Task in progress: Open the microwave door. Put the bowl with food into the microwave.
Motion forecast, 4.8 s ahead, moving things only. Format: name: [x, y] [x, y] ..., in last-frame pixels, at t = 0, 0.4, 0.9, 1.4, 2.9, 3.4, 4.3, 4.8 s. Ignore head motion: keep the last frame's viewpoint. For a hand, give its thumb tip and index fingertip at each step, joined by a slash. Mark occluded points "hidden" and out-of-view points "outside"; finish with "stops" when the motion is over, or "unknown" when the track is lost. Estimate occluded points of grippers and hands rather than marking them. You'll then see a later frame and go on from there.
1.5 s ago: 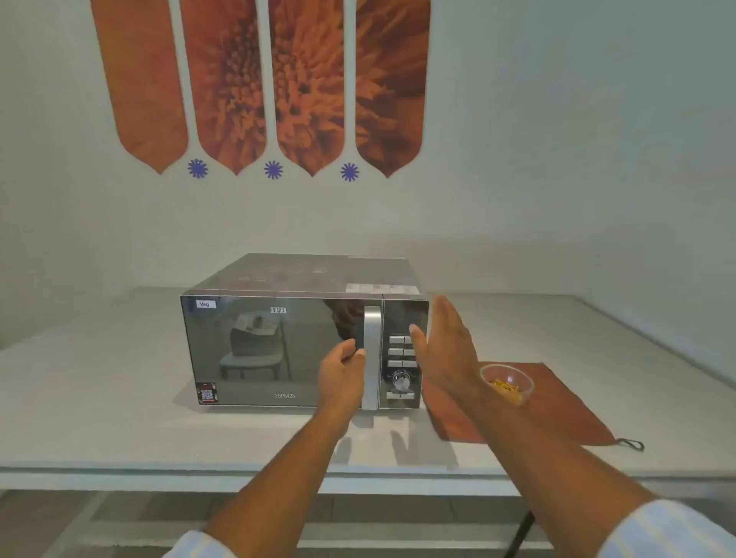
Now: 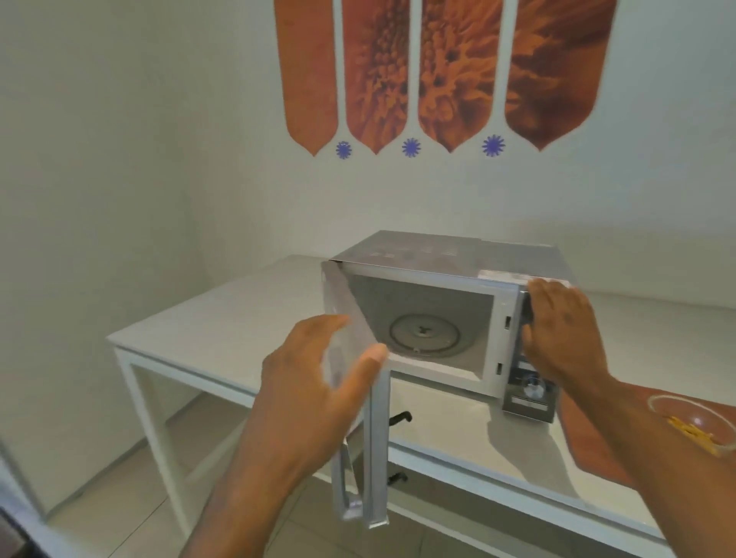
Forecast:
microwave door with silver handle: [354, 374] [256, 349] [228, 361] [233, 362] hidden [244, 371] stops
glass bowl with yellow food: [693, 426] hidden hidden hidden [678, 423] [658, 423] [439, 374] [412, 333]
left hand: [379, 346]/[353, 311] [334, 390]/[275, 313] [261, 384]/[209, 324] [268, 358]/[209, 317] [654, 384]/[662, 395] [637, 377]/[625, 383] [392, 339]/[418, 337] [371, 292]/[390, 303]
right hand: [525, 315]/[530, 292] [507, 320]/[534, 301] [504, 324]/[538, 306] [481, 314]/[511, 293] [716, 407]/[722, 404] [701, 413]/[698, 402] [465, 360]/[474, 350] [434, 309]/[434, 311]

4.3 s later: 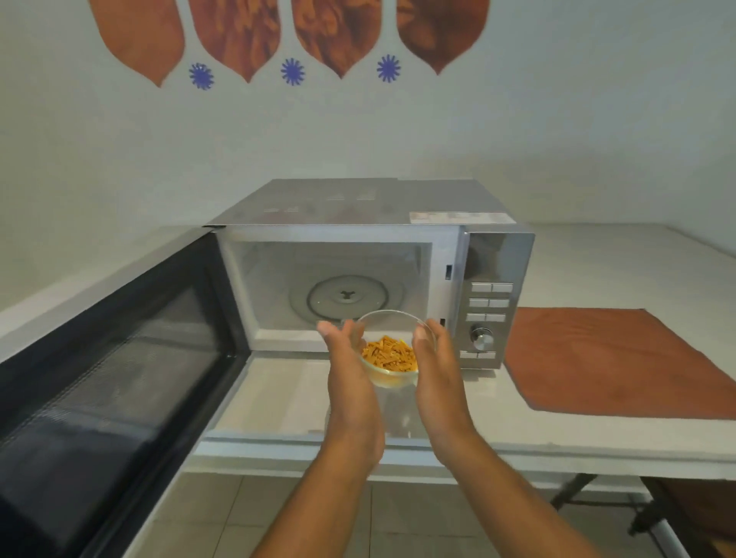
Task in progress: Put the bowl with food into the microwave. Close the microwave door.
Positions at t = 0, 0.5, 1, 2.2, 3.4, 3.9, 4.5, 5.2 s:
microwave door with silver handle: [121, 385] [121, 385] [121, 385] [121, 385] [116, 394] [191, 390] [290, 337] [292, 312]
glass bowl with yellow food: [390, 350] [342, 301] [340, 286] [345, 282] [345, 282] [345, 282] hidden hidden
left hand: [328, 324]/[355, 309] [282, 261]/[308, 270] [287, 246]/[310, 265] [265, 300]/[280, 292] [119, 372]/[17, 326] [295, 341]/[210, 350] [414, 281]/[388, 241] [427, 258]/[402, 213]
right hand: [420, 328]/[424, 311] [364, 268]/[363, 270] [358, 250]/[361, 258] [355, 280]/[370, 263] [441, 264]/[461, 222] [454, 260]/[459, 218] [496, 231]/[460, 214] [455, 235]/[454, 225]

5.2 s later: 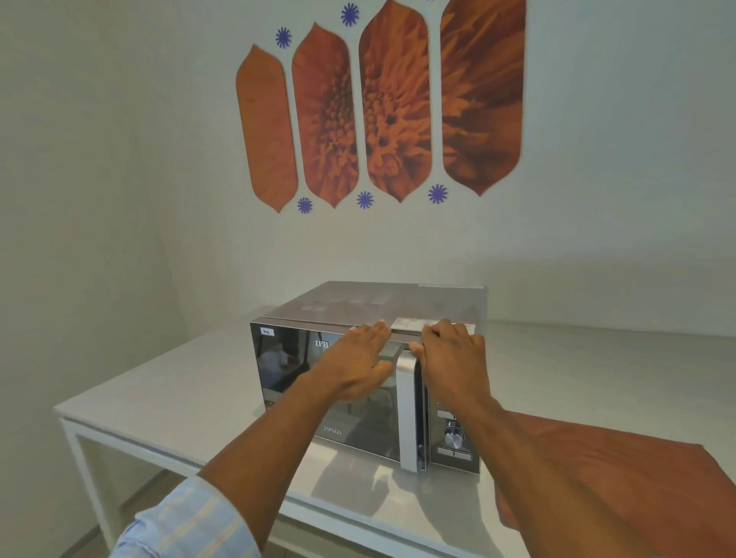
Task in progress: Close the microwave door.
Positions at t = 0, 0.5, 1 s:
right hand: [416, 345]/[427, 336] [425, 360]/[427, 340] [425, 368]/[424, 334]

